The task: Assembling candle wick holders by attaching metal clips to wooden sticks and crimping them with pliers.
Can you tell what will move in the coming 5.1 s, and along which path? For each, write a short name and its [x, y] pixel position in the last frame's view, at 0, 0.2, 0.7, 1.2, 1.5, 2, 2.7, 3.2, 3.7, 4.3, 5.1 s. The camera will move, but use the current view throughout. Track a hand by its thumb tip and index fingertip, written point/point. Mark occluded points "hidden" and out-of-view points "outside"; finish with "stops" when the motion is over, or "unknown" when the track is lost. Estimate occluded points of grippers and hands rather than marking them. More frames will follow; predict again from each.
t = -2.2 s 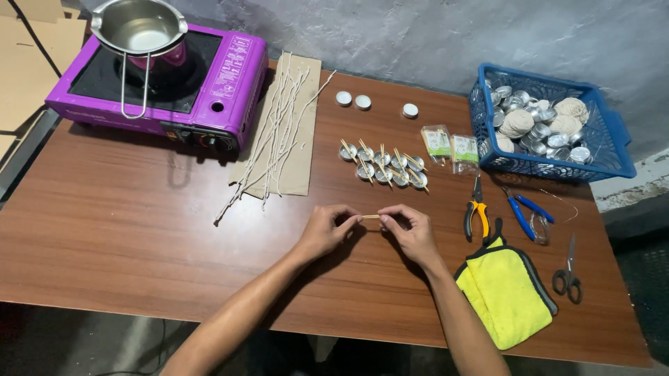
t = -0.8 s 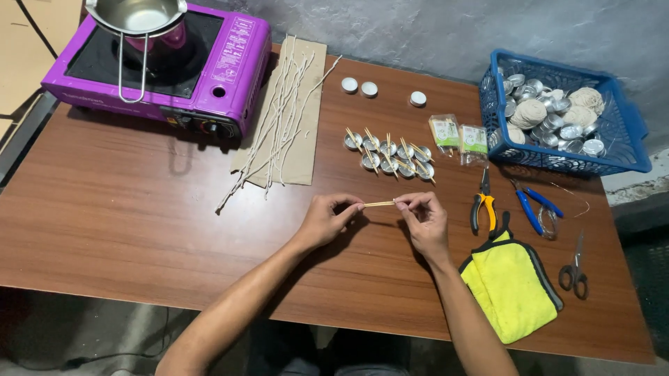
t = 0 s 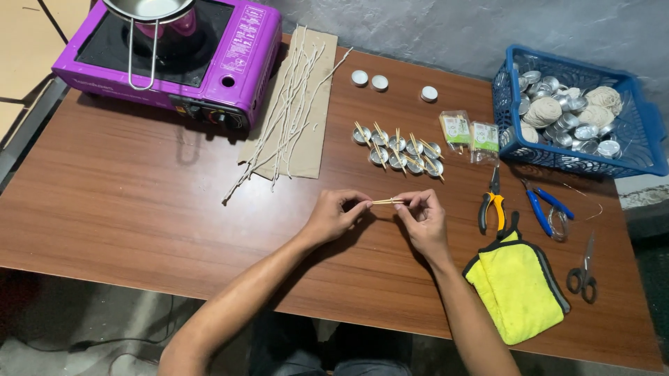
left hand: [371, 207]/[375, 204] [370, 206]/[373, 204] [369, 204]/[372, 202] [368, 207]/[370, 207] [367, 207]/[370, 208] [375, 213]/[382, 201] [369, 220]/[373, 217] stops
right hand: [396, 205]/[411, 209] [391, 206]/[406, 200] [387, 212]/[396, 193] [387, 212]/[382, 206] [385, 213]/[383, 210] [389, 211]/[387, 209] [386, 213]/[384, 211] [394, 211]/[389, 207] stops

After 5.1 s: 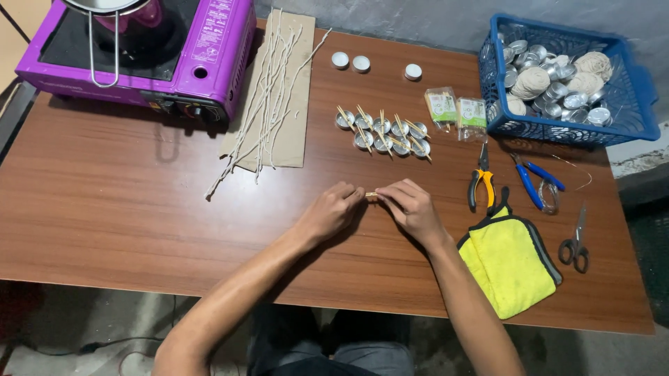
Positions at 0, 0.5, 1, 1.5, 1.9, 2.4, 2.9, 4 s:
pair of wooden toothpicks with wick: [371, 194] [364, 188] [368, 187] [370, 190] [368, 188] [382, 180] [386, 181] [384, 188]
coil of thin wire: [549, 196] [549, 196] [549, 196] [550, 198] [554, 224] [551, 231] [548, 227] [547, 226]
left hand: [358, 204]/[362, 200] [348, 200]/[355, 196] [351, 198]/[357, 195] [357, 202]/[361, 197] [354, 200]/[359, 195] [368, 192]/[372, 189] [373, 194]/[379, 191] [373, 203]/[377, 201]
right hand: [378, 195]/[376, 194] [505, 164]/[503, 156] [510, 134]/[516, 130] [456, 191]/[457, 179] [465, 191]/[460, 203] [443, 177]/[436, 167] [422, 174]/[415, 171] [395, 190]/[388, 181]

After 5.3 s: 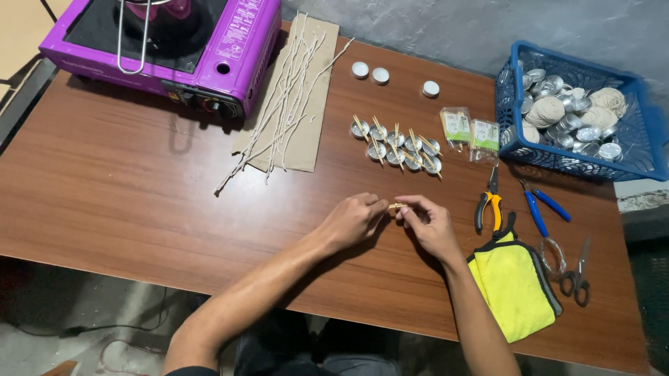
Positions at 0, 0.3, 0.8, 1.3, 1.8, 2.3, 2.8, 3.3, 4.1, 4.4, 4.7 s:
right hand: [403, 210]/[395, 197] [401, 210]/[396, 202] [408, 206]/[400, 203] [406, 207]/[400, 204] [403, 210]/[398, 211] [410, 214]/[405, 202] [408, 221]/[398, 206] [403, 217]/[398, 208] [399, 220]/[400, 209] [399, 224]/[400, 215] [396, 225]/[398, 213]

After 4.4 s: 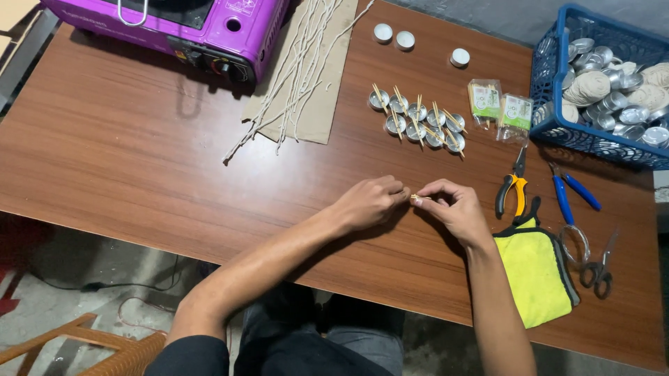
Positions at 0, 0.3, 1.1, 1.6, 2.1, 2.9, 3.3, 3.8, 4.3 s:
pair of wooden toothpicks with wick: [413, 196] [413, 195] [414, 193] [416, 183] [418, 185] [410, 201] [410, 197] stops
right hand: [414, 204]/[416, 194] [411, 204]/[413, 193] [416, 193]/[416, 187] [419, 187]/[421, 174] [416, 193]/[412, 189] [419, 204]/[416, 199] [417, 202]/[415, 193] [420, 195]/[414, 193] [411, 197]/[409, 192]

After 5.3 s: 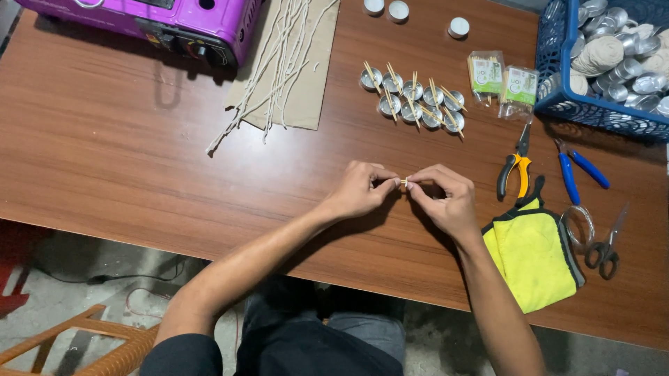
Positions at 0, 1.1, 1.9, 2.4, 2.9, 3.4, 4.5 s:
coil of thin wire: [577, 227] [578, 229] [577, 228] [576, 227] [576, 225] [554, 226] [569, 229]
left hand: [398, 182]/[406, 178] [398, 179]/[405, 177] [399, 187]/[406, 190] [398, 189]/[398, 201] [397, 180]/[397, 189] [395, 173]/[398, 181] [393, 182]/[394, 193]
right hand: [407, 183]/[407, 182] [417, 183]/[417, 179] [419, 181]/[423, 181] [425, 186]/[426, 196] [410, 192]/[430, 213] [412, 196]/[431, 218] [415, 190]/[410, 189]

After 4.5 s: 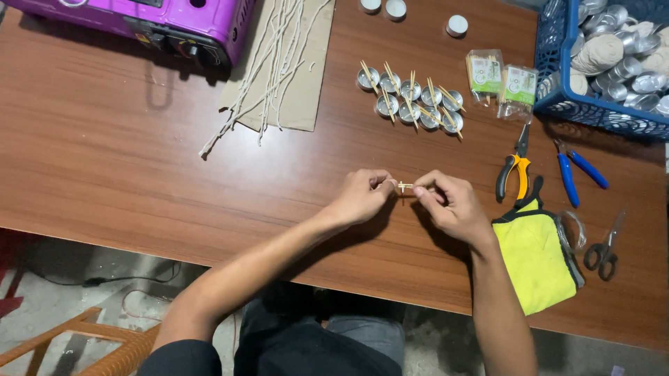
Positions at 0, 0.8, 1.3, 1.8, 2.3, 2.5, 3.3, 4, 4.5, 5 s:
pair of wooden toothpicks with wick: [403, 186] [410, 200] [398, 177] [404, 168] [404, 169] [406, 170] [409, 175] stops
blue-handled wire cutters: [574, 168] [574, 168] [574, 168] [574, 168] [566, 162] [569, 163] [440, 193] [433, 189] [436, 192] [437, 194]
left hand: [394, 184]/[395, 195] [395, 201]/[393, 211] [388, 176]/[392, 187] [398, 170]/[402, 184] [394, 171]/[398, 186] [396, 172]/[401, 188] [399, 178]/[402, 192] stops
right hand: [416, 192]/[411, 191] [421, 185]/[412, 186] [406, 202]/[400, 195] [441, 194]/[428, 179] [559, 178]/[570, 173] [560, 177]/[575, 168] [430, 197]/[454, 194] [422, 195]/[448, 196] [425, 195]/[450, 196] [425, 195]/[453, 199]

